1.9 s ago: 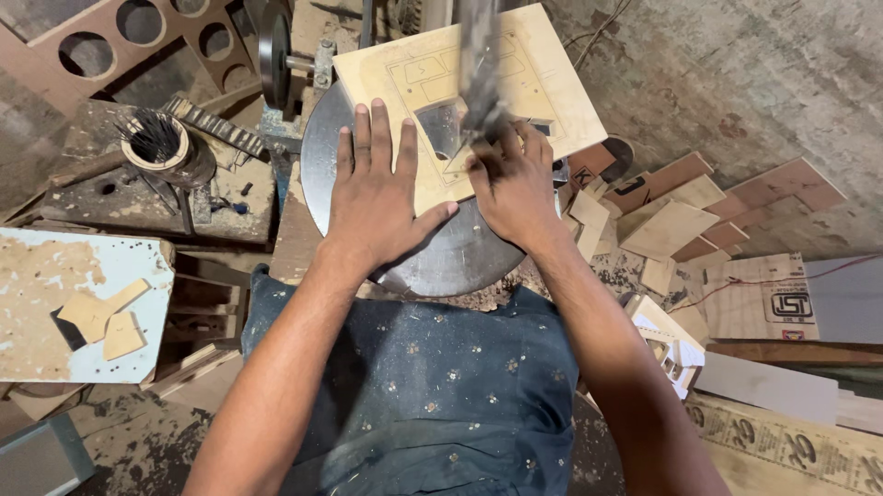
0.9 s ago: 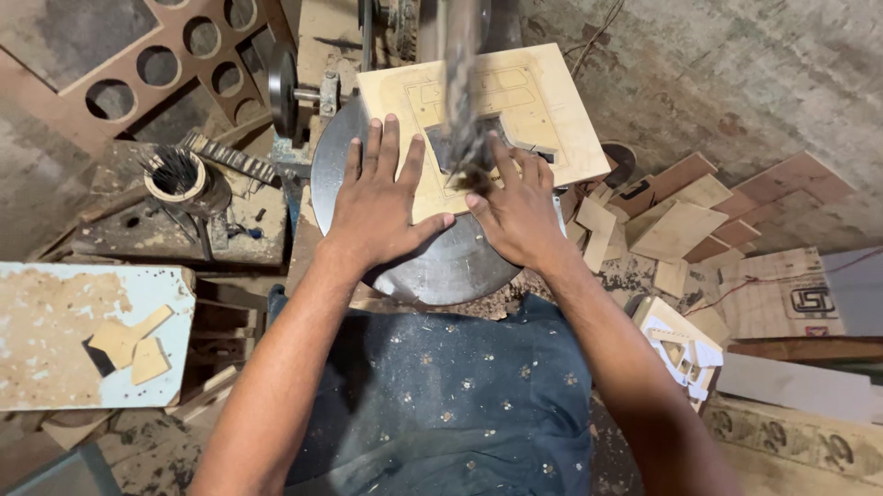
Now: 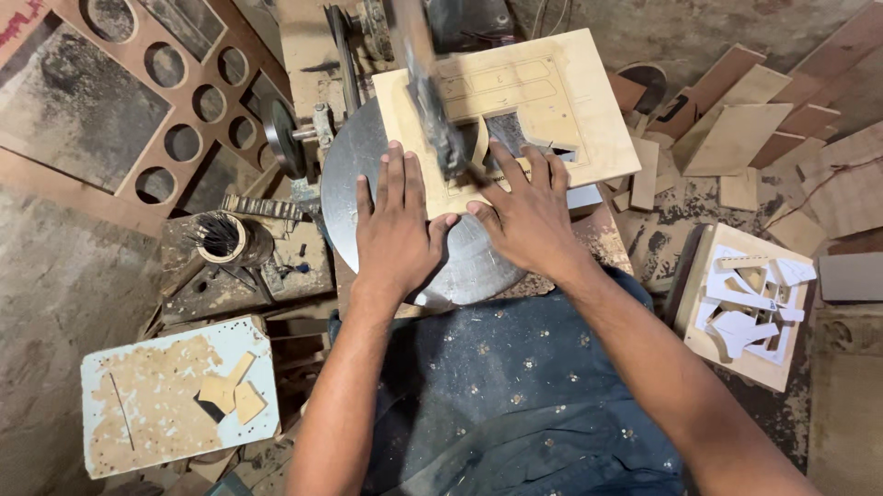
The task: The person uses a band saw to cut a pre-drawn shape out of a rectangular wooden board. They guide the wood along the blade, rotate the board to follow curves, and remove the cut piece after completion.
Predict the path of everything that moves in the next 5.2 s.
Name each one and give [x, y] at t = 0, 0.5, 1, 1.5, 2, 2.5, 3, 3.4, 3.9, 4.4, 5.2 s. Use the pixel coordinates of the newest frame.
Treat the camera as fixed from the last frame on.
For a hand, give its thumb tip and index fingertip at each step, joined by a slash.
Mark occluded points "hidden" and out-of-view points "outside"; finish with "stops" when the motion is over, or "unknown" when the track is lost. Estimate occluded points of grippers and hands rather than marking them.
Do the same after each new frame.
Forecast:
rectangular plywood board with cutouts: [504, 124] [505, 122] [505, 119] [504, 119] [513, 126] [529, 146] [532, 148] [530, 159] [550, 211] [535, 254] [533, 246]
left hand: [452, 213]/[404, 154] [455, 209]/[407, 151] [454, 206]/[407, 149] [479, 240]/[417, 193] [484, 235]/[416, 185] [482, 231]/[417, 177] [478, 228]/[418, 172] [476, 223]/[417, 168] [487, 237]/[428, 153] [464, 252]/[443, 149] [462, 244]/[442, 146]
right hand: [472, 208]/[469, 176] [473, 202]/[471, 168] [474, 199]/[474, 171] [476, 199]/[477, 167] [491, 200]/[491, 169] [491, 211]/[491, 173] [561, 125]/[583, 61] [593, 131]/[616, 92] [615, 219]/[629, 152] [584, 290]/[626, 232] [580, 278]/[622, 222]

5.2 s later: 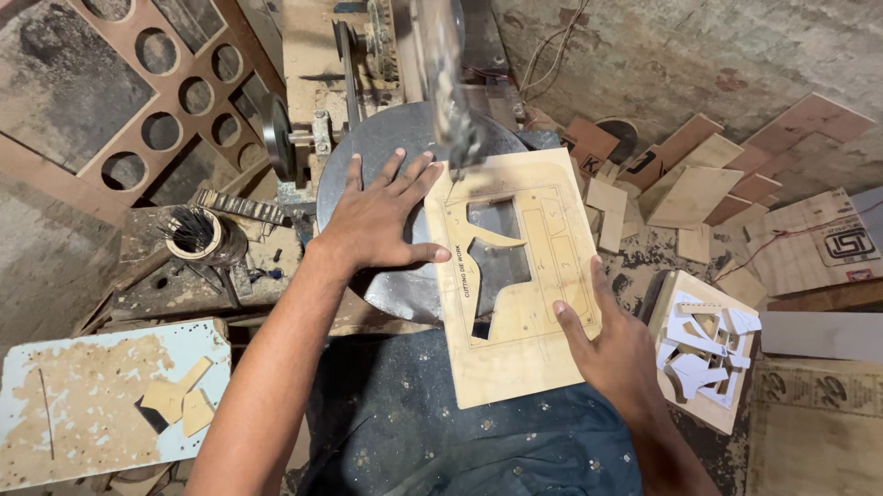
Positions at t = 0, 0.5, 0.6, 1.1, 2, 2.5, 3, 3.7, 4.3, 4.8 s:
rectangular plywood board with cutouts: [516, 273] [517, 270] [517, 269] [522, 276] [520, 173] [491, 147] [469, 154] [451, 151] [492, 207] [498, 211]
saw's upper arm with metal blade clamp and lever: [453, 117] [453, 117] [453, 117] [453, 117] [453, 117] [453, 117] [453, 117] [453, 117] [453, 117] [446, 150]
left hand: [448, 263]/[437, 168] [448, 259]/[437, 163] [448, 258]/[437, 162] [448, 268]/[429, 171] [456, 294]/[401, 200] [470, 312]/[408, 222] [486, 328]/[415, 245] [487, 339]/[422, 260] [424, 329]/[402, 277] [466, 198]/[448, 176]
right hand: [559, 308]/[600, 258] [560, 304]/[599, 256] [559, 302]/[598, 255] [529, 328]/[580, 270] [547, 259]/[536, 218] [479, 210]/[494, 167] [482, 216]/[493, 184] [578, 149]/[571, 138] [596, 226]/[594, 214] [436, 69]/[422, 85]

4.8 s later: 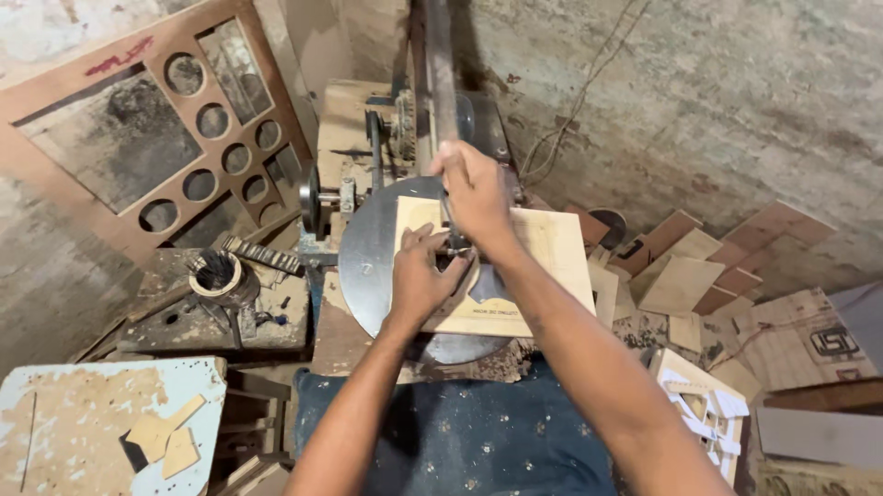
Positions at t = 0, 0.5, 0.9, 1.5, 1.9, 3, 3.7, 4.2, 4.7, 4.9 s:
rectangular plywood board with cutouts: [494, 269] [489, 262] [489, 262] [489, 262] [489, 262] [489, 262] [489, 264] [471, 275] [473, 207] [468, 210]
saw's upper arm with metal blade clamp and lever: [454, 209] [453, 207] [437, 203] [463, 192] stops
left hand: [467, 258]/[452, 238] [465, 263]/[458, 249] [465, 266]/[459, 258] [461, 267]/[458, 257] [462, 264]/[454, 243] [453, 258]/[446, 250] [450, 258]/[440, 258] [353, 265]/[355, 247] [459, 258]/[462, 251] [468, 256]/[468, 253]
right hand: [450, 150]/[437, 162] [474, 166]/[465, 181] [478, 258]/[477, 238] [464, 185]/[477, 180] [469, 175]/[497, 147] [508, 183]/[488, 192] [497, 253]/[522, 206] [523, 228]/[538, 263] [510, 232]/[474, 287] [511, 230]/[475, 279]

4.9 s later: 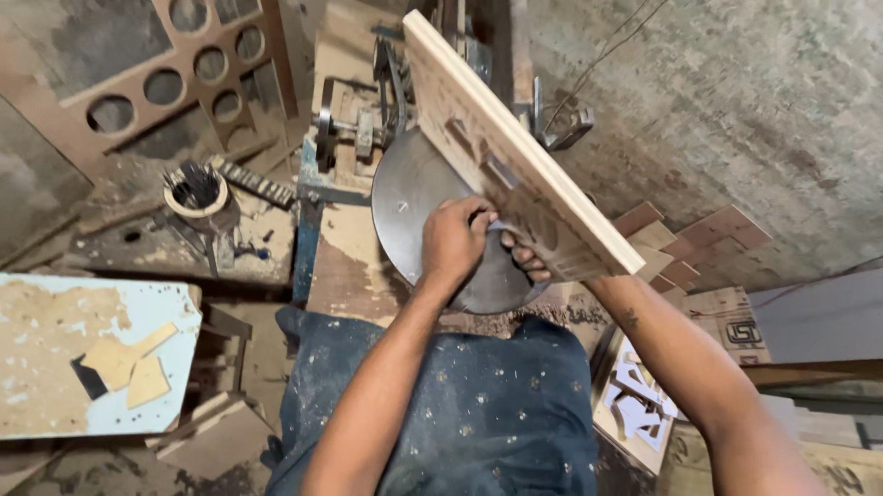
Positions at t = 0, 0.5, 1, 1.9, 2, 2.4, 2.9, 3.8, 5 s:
rectangular plywood board with cutouts: [508, 163] [500, 176] [508, 176] [529, 182] [527, 181] [504, 189] [484, 190] [444, 213] [434, 222]
saw's upper arm with metal blade clamp and lever: [544, 116] [544, 116] [544, 116] [544, 116] [544, 116] [544, 116] [544, 116] [525, 140] [507, 153]
left hand: [493, 211]/[493, 208] [493, 217]/[498, 203] [501, 212]/[504, 204] [502, 211]/[510, 202] [501, 211]/[508, 202] [502, 201]/[504, 198] [455, 194]/[456, 187] [478, 218]/[467, 186] [484, 217]/[481, 194]
right hand: [543, 191]/[497, 235] [520, 217]/[514, 228] [524, 218]/[517, 225] [537, 210]/[535, 226] [535, 212]/[534, 225] [538, 184]/[528, 200] [547, 172]/[545, 208] [524, 132]/[518, 120] [485, 107]/[514, 123]

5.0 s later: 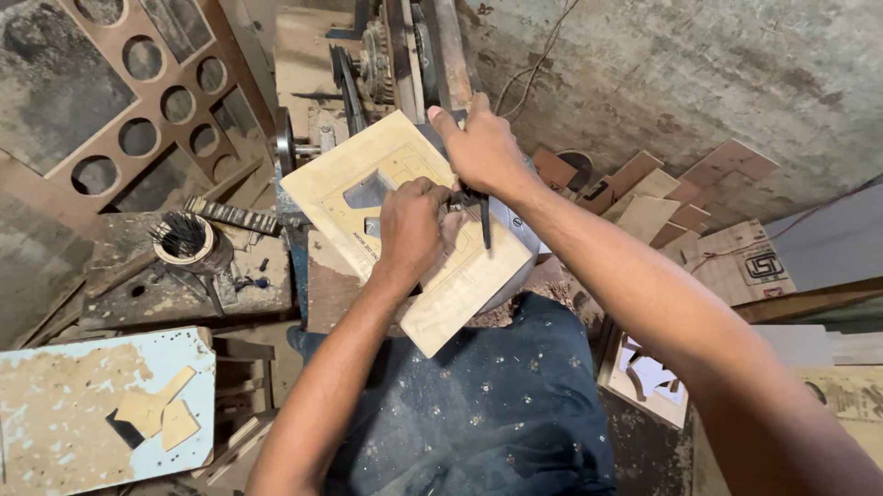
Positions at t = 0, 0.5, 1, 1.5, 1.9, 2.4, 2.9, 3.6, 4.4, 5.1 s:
rectangular plywood board with cutouts: [411, 231] [411, 231] [403, 230] [408, 217] [403, 214] [407, 208] [406, 210] [418, 194] [414, 192] [408, 196]
saw's upper arm with metal blade clamp and lever: [464, 154] [468, 162] [487, 152] [494, 159] stops
left hand: [458, 217]/[450, 195] [461, 221]/[449, 209] [454, 253]/[430, 206] [450, 306]/[417, 234] [431, 249]/[401, 198] [426, 238]/[412, 195] [425, 236]/[411, 193] [431, 275]/[407, 206] [444, 302]/[418, 216] [457, 297]/[412, 226]
right hand: [434, 110]/[471, 116] [429, 117]/[469, 110] [467, 168]/[462, 156] [434, 96]/[451, 49] [522, 245]/[530, 207] [523, 249]/[522, 221] [463, 210]/[461, 175] [460, 232]/[465, 192] [462, 227]/[462, 186] [463, 215]/[461, 195]

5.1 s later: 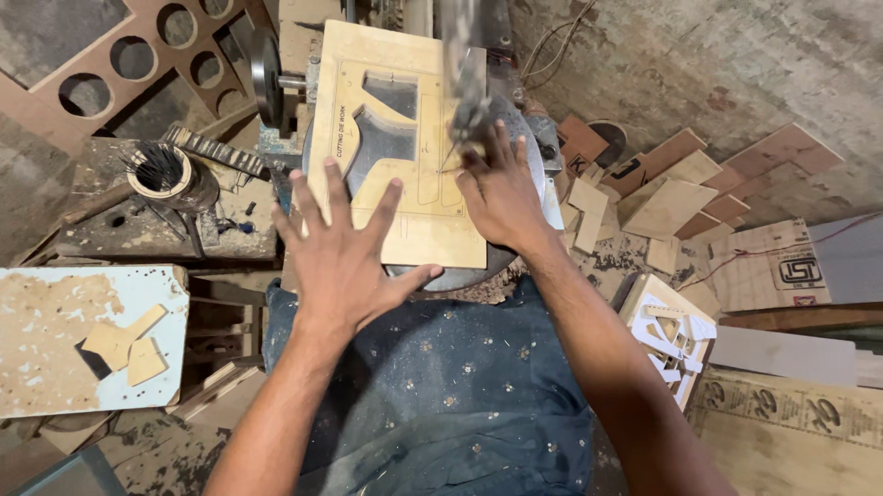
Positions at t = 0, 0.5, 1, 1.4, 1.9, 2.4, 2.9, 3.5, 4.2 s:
rectangular plywood board with cutouts: [397, 146] [398, 143] [399, 150] [400, 144] [398, 146] [401, 141] [400, 135] [402, 128] [387, 135]
left hand: [438, 267]/[395, 180] [435, 267]/[392, 180] [435, 265]/[390, 179] [437, 262]/[390, 176] [435, 262]/[387, 172] [436, 258]/[388, 169] [435, 253]/[390, 162] [438, 246]/[392, 159] [435, 243]/[388, 165]
right hand: [461, 176]/[463, 153] [462, 173]/[459, 144] [459, 173]/[462, 164] [461, 172]/[460, 149] [456, 170]/[458, 153] [459, 166]/[461, 143] [460, 162]/[463, 157] [467, 159]/[468, 143] [443, 222]/[475, 175]

